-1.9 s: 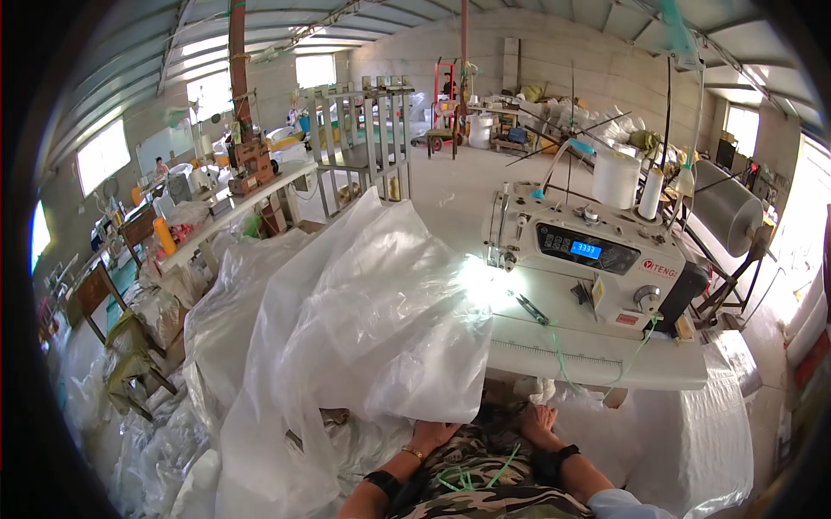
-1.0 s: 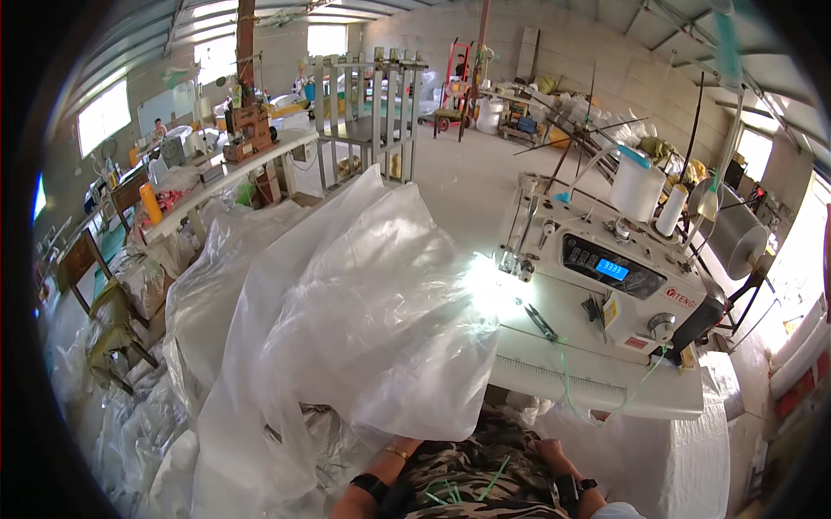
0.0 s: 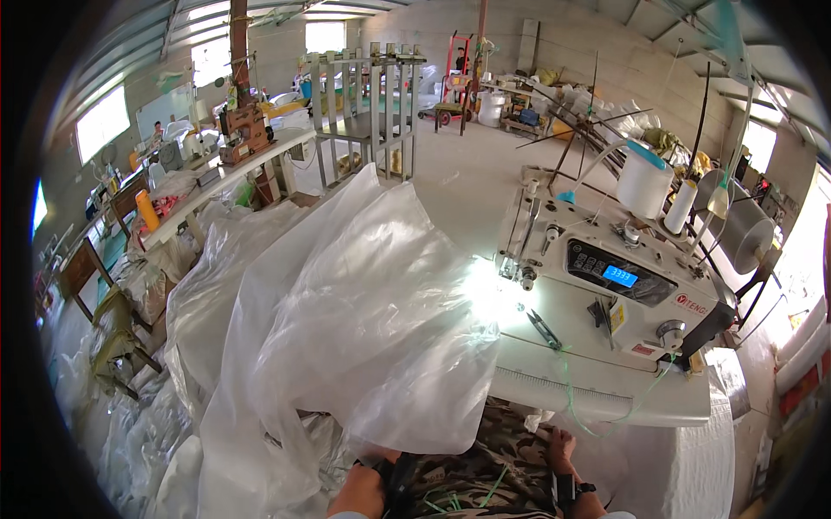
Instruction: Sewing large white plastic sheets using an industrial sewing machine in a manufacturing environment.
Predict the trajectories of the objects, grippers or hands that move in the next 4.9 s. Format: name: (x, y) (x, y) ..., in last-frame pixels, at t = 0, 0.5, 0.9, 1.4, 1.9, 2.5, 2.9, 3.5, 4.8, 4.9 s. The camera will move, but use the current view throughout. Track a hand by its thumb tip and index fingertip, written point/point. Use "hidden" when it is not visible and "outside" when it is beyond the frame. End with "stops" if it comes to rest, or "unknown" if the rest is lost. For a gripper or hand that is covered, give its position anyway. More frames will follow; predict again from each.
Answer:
left hand: (422, 430)/(418, 415) (433, 446)/(430, 431) (433, 451)/(430, 436) (476, 448)/(480, 429) (452, 312)/(458, 288) (417, 255)/(422, 249) (412, 280)/(421, 268) (392, 300)/(402, 282) (393, 305)/(406, 288) (392, 308)/(404, 290)
right hand: (549, 431)/(549, 433) (531, 437)/(538, 447) (539, 457)/(541, 456) (509, 404)/(509, 384) (494, 336)/(495, 318) (476, 286)/(477, 311) (498, 299)/(474, 285) (469, 341)/(475, 273) (454, 341)/(463, 291) (451, 346)/(457, 298)

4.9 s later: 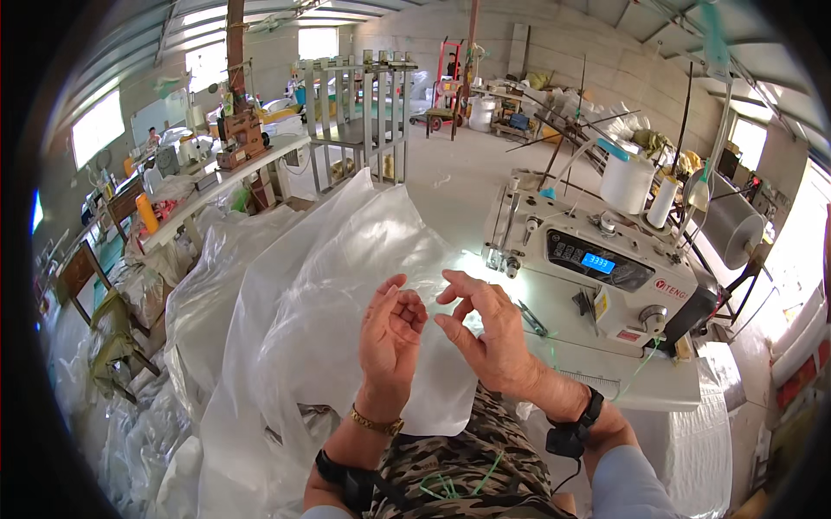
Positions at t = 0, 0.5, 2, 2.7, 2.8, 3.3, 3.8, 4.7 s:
left hand: (389, 291)/(400, 276) (393, 295)/(404, 281) (378, 296)/(392, 283) (378, 299)/(391, 288) (378, 299)/(391, 289) (379, 302)/(392, 293) (383, 305)/(395, 295) (429, 342)/(436, 337)
right hand: (442, 322)/(447, 277) (448, 317)/(447, 279) (460, 288)/(470, 211) (454, 364)/(475, 231) (466, 376)/(510, 225) (462, 384)/(558, 231) (482, 358)/(545, 222) (469, 394)/(470, 377)

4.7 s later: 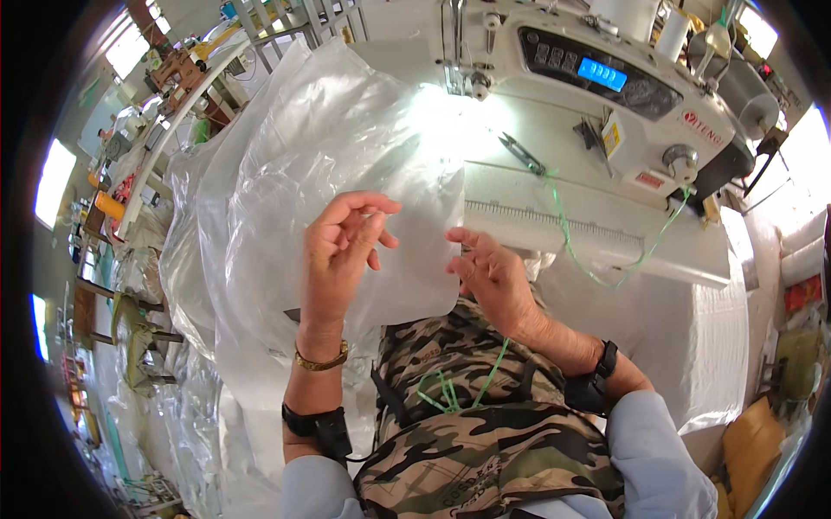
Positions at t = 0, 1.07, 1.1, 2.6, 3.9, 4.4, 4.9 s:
large translucent white plastic sheet: (312, 175) (316, 167) (315, 168) (323, 173) (315, 193) (314, 195) (321, 193)
left hand: (374, 210)/(386, 200) (371, 223)/(371, 207) (368, 223)/(368, 207) (438, 284)/(410, 256) (429, 272)/(427, 278) (438, 276)/(433, 284) (443, 272)/(436, 279)
right hand: (453, 266)/(453, 241) (378, 258)/(374, 268) (376, 266)/(374, 275) (389, 333)/(394, 333) (438, 301)/(434, 307) (446, 297)/(448, 299) (395, 350)/(402, 345)

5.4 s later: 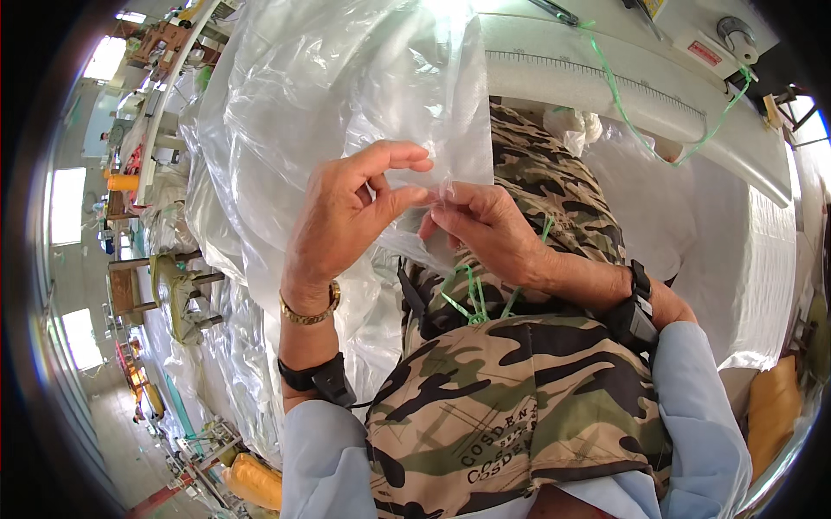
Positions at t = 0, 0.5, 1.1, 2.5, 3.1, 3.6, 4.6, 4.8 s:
large translucent white plastic sheet: (325, 93) (319, 88) (332, 72) (321, 68) (264, 112) (276, 96) (312, 85) (326, 71)
left hand: (413, 190)/(417, 156) (402, 172)/(403, 156) (431, 193)/(437, 183) (474, 217)/(477, 202) (494, 226)/(490, 216) (436, 209)/(439, 186) unknown
right hand: (435, 215)/(417, 214) (435, 230)/(434, 207) (462, 139)/(464, 125) (494, 178)/(469, 218) (491, 183)/(492, 210) (494, 180)/(490, 211) (491, 180)/(486, 215) (484, 182)/(480, 218)

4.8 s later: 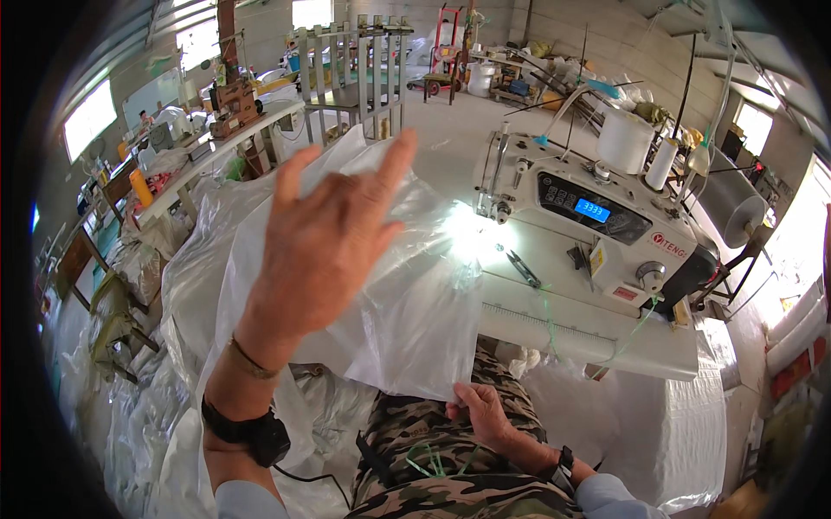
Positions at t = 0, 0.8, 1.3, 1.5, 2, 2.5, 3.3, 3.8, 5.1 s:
large translucent white plastic sheet: (383, 266) (383, 264) (405, 266) (405, 268) (401, 269) (402, 266) (381, 259) (384, 247) (389, 242)
left hand: (372, 213)/(390, 124) (446, 396)/(464, 383) (437, 370)/(449, 373) (437, 375)/(445, 376) (433, 385)/(427, 364) (443, 387)/(442, 376) (439, 405)/(453, 397) (436, 401)/(446, 393) (424, 384)/(428, 386)
right hand: (460, 382)/(449, 406) (448, 379)/(441, 404) (441, 396)/(442, 403) (443, 403)/(452, 409) (461, 416)/(469, 419) (450, 379)/(450, 386) (448, 376)/(436, 384) (442, 374)/(431, 384) (454, 285)/(472, 252)

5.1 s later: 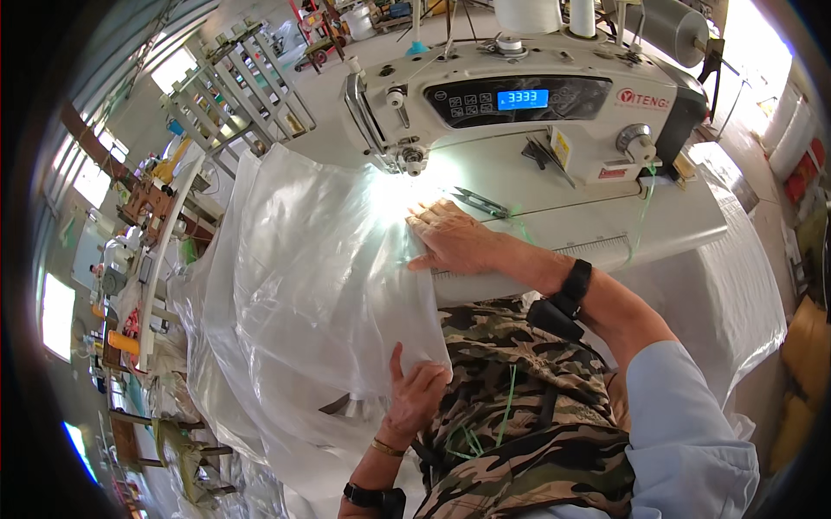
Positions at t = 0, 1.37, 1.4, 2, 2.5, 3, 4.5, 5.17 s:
large translucent white plastic sheet: (318, 266) (298, 241) (297, 241) (278, 273) (279, 273) (279, 275) (282, 269) (285, 265)
left hand: (441, 379)/(446, 379) (415, 245)/(421, 245) (414, 244)/(419, 245) (420, 247)/(421, 248) (420, 245)/(422, 248) (421, 247)/(423, 248) stops
right hand: (411, 264)/(411, 216) (427, 231)/(427, 221) (426, 231)/(426, 223) (434, 234)/(433, 230) (435, 233)/(429, 228) (435, 233)/(431, 227) (438, 238)/(430, 233) (438, 241)/(428, 234)

